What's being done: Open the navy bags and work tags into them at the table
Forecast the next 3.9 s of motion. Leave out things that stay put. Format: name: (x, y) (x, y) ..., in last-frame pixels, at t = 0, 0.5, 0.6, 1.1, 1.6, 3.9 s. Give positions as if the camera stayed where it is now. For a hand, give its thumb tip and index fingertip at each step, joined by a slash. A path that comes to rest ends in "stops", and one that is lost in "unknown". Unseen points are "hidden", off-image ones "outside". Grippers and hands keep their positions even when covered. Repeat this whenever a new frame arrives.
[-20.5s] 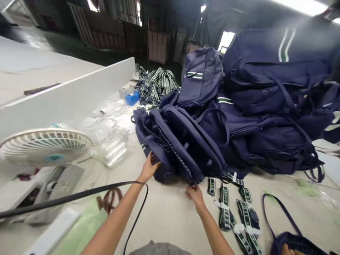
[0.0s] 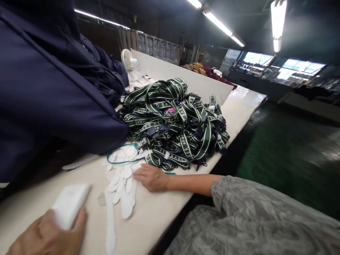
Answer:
white power bank: (69, 212) (70, 217) (71, 219) (72, 219) (70, 216) hidden
pile of white plastic tags: (122, 181) (119, 179) (116, 182) (115, 201) (111, 203) (135, 189)
right hand: (143, 181)/(136, 178) (131, 174)/(133, 157) (126, 174)/(130, 159) (129, 188)/(131, 167) (130, 194)/(125, 178) (134, 150)/(134, 149)

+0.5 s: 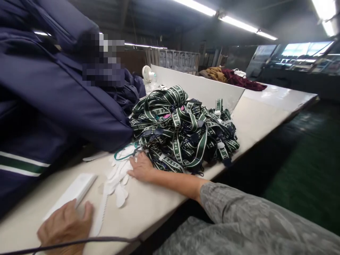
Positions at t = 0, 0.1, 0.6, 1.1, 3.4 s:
pile of white plastic tags: (118, 176) (116, 178) (108, 194) (106, 195) (124, 186)
left hand: (88, 205)/(75, 201) (88, 205)/(73, 203) (82, 206)/(72, 206) (75, 210)/(65, 209) unknown
right hand: (126, 173)/(131, 158) (123, 172)/(129, 159) (119, 184)/(126, 167) (121, 190)/(121, 176) (129, 151)/(131, 151)

